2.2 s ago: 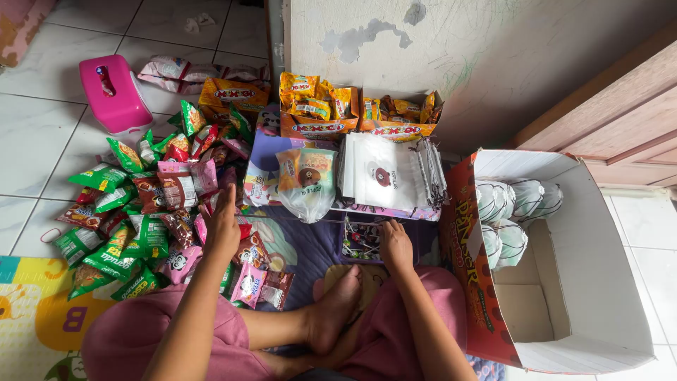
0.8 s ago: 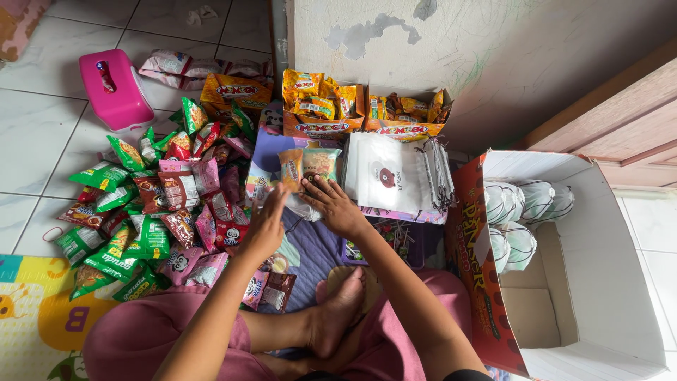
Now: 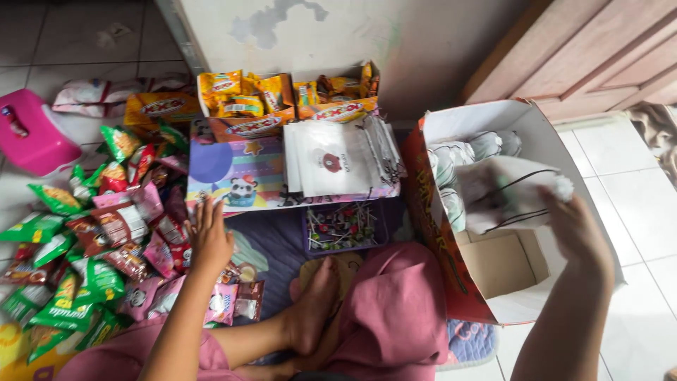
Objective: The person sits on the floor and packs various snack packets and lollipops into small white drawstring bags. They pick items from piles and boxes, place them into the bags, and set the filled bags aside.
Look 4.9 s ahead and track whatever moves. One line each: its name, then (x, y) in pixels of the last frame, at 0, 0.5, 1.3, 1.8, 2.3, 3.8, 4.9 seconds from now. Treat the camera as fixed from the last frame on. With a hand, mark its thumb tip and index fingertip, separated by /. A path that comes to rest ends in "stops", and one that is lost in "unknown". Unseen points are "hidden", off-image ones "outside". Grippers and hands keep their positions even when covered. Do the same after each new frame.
filled white drawstring bag: (508, 194) (480, 199) stops
white drawstring bag with bear print: (331, 160) (331, 160) (331, 160) (331, 160) (310, 170) (240, 177) (233, 179)
left hand: (228, 233)/(222, 202) (232, 235)/(224, 201) (230, 236)/(224, 202) (224, 240)/(220, 205) (222, 238)/(218, 206) (223, 223)/(229, 206) (166, 272)/(152, 244)
right hand: (543, 187)/(534, 181) (495, 188)/(497, 195) (505, 149)/(507, 144) (379, 172)/(363, 164) (340, 148)/(336, 148) (307, 193)/(294, 172) (279, 248)/(268, 234)

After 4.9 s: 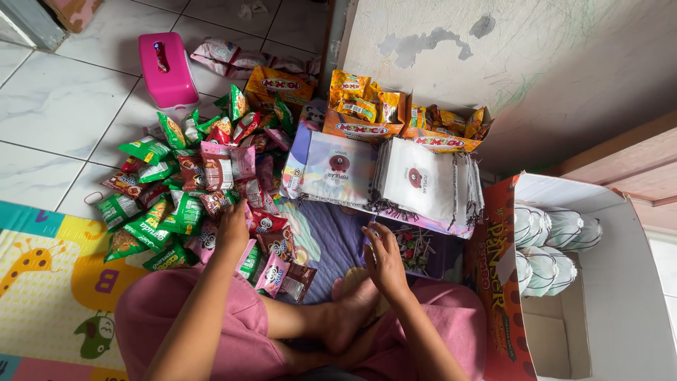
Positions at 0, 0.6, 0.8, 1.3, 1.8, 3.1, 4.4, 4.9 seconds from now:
pink Hello Panda packet: (245, 214) (291, 233) (333, 250) (370, 237) (379, 229) (374, 216) (382, 223) (447, 159)
left hand: (245, 227)/(243, 199) (281, 241)/(290, 211) (325, 254)/(339, 226) (351, 219)/(353, 221) (358, 234)/(355, 237) (378, 213)/(366, 215) (373, 220)/(363, 228) (356, 218)/(358, 208)
right hand: (366, 245)/(364, 229) (357, 245)/(356, 226) (354, 234)/(348, 226) (393, 221)/(391, 226) (412, 216)/(408, 219) (386, 224)/(386, 215) (393, 223)/(396, 231) (451, 162)/(456, 162)

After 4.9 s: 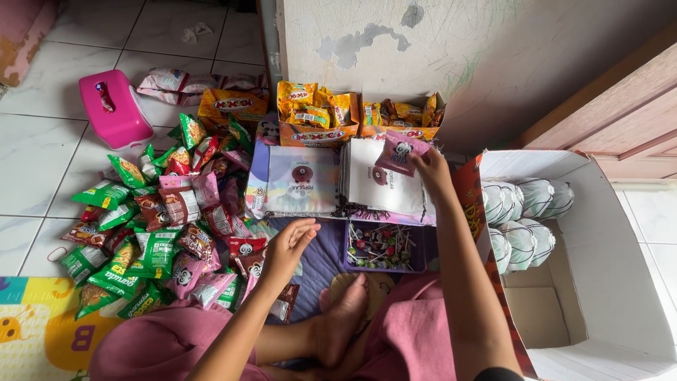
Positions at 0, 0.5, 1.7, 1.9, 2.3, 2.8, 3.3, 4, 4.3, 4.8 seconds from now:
green Garuda Rosta packet: (154, 253) (154, 253) (154, 253) (154, 253) (154, 253) (186, 236) (187, 248) (301, 251) (327, 244) (345, 244)
left hand: (314, 232)/(316, 220) (294, 240)/(298, 231) (184, 211)/(148, 202) (192, 216)/(173, 202) (192, 220)/(184, 207) (190, 224)/(169, 213) (187, 223)/(175, 229) (285, 221)/(301, 208) (308, 229)/(306, 228) (314, 229)/(318, 239)
right hand: (405, 156)/(411, 155) (406, 148)/(422, 134) (344, 244)/(332, 238) (343, 246)/(332, 239) (342, 250)/(329, 243) (341, 253)/(329, 245) (342, 254)/(331, 248) (323, 249)/(312, 251) (353, 239)/(348, 238) (376, 224)/(374, 237)

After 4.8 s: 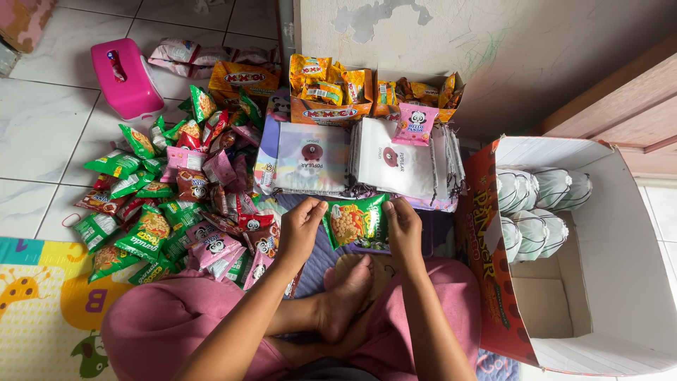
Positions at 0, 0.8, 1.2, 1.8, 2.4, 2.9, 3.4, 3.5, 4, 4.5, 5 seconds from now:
green Garuda Rosta packet: (354, 221) (368, 221) (345, 234) (343, 212) (343, 213) (351, 207) (413, 142) stops
small yellow snack packet: hidden hidden hidden hidden hidden hidden hidden hidden (450, 80) (440, 63) (344, 206)
left hand: (324, 205)/(327, 215) (351, 240)/(344, 255) (346, 226)/(345, 216) (335, 208)/(329, 203) (337, 212)/(327, 200) (340, 214)/(325, 191) (317, 218)/(320, 208) (316, 217)/(319, 209) (316, 203)/(316, 180) (312, 216)/(311, 183) (337, 192)/(346, 181)
right hand: (386, 204)/(384, 217) (395, 194)/(390, 203) (354, 193)/(352, 194) (359, 208)/(352, 207) (356, 205)/(353, 211) (355, 195)/(354, 198) (422, 133)/(428, 140) (427, 127)/(442, 125) (444, 80)/(463, 77) (446, 74)/(454, 71) (357, 207)/(349, 193)

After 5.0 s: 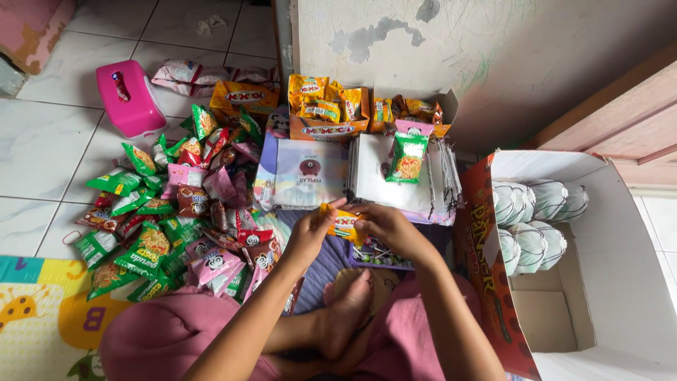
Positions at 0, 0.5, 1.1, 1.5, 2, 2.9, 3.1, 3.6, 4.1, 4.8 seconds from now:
small yellow snack packet: (343, 224) (336, 235) (340, 236) (338, 236) (344, 232) (349, 231) (345, 230) (398, 186) (383, 170) (383, 170)
left hand: (335, 210)/(344, 199) (321, 225)/(324, 234) (323, 229)/(320, 243) (321, 233)/(326, 247) (326, 231)/(315, 253) (329, 224)/(326, 244) (321, 220)/(321, 244) (292, 216)/(300, 239) (300, 226)/(302, 239) (303, 225)/(309, 207)
right hand: (355, 225)/(348, 211) (352, 225)/(353, 236) (367, 230)/(355, 237) (368, 227)/(355, 231) (376, 227)/(363, 232) (380, 222)/(370, 231) (373, 221)/(365, 232) (404, 188)/(406, 189) (379, 202)/(380, 199) (380, 238)/(382, 249)

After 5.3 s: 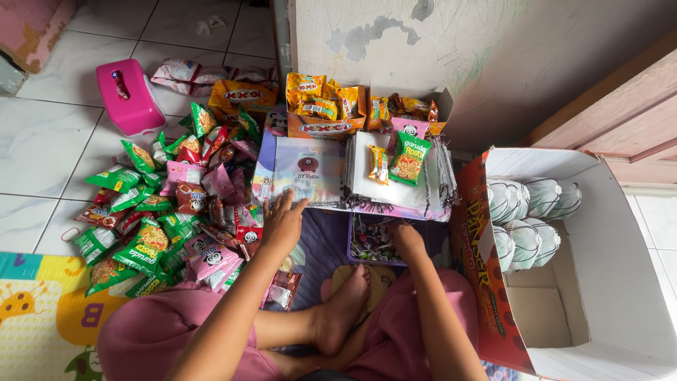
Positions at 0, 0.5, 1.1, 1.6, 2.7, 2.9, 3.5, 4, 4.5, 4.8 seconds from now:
white drawstring bag with bear print: (307, 169) (307, 169) (307, 169) (307, 169) (307, 169) (308, 171) (298, 187) (299, 188) (334, 202) (342, 226)
green Garuda Rosta packet: (408, 159) (408, 159) (408, 157) (405, 163) (415, 157) (415, 166) (342, 230) (345, 228) (341, 208) (344, 227)
left hand: (299, 215)/(306, 200) (298, 215)/(305, 201) (298, 216)/(305, 202) (298, 216)/(305, 201) (305, 211)/(305, 200) (308, 203)/(307, 204) (314, 214)/(312, 214) (324, 214)/(325, 215) (369, 249)/(369, 247) (314, 205)/(309, 187)
right hand: (398, 234)/(397, 237) (425, 196)/(420, 194) (424, 152)/(435, 134) (402, 137)/(409, 123) (417, 135)/(430, 135) (423, 148)/(437, 150) (359, 211)/(361, 222) (356, 215)/(359, 220) (355, 230)/(355, 220) (356, 230)/(355, 218)

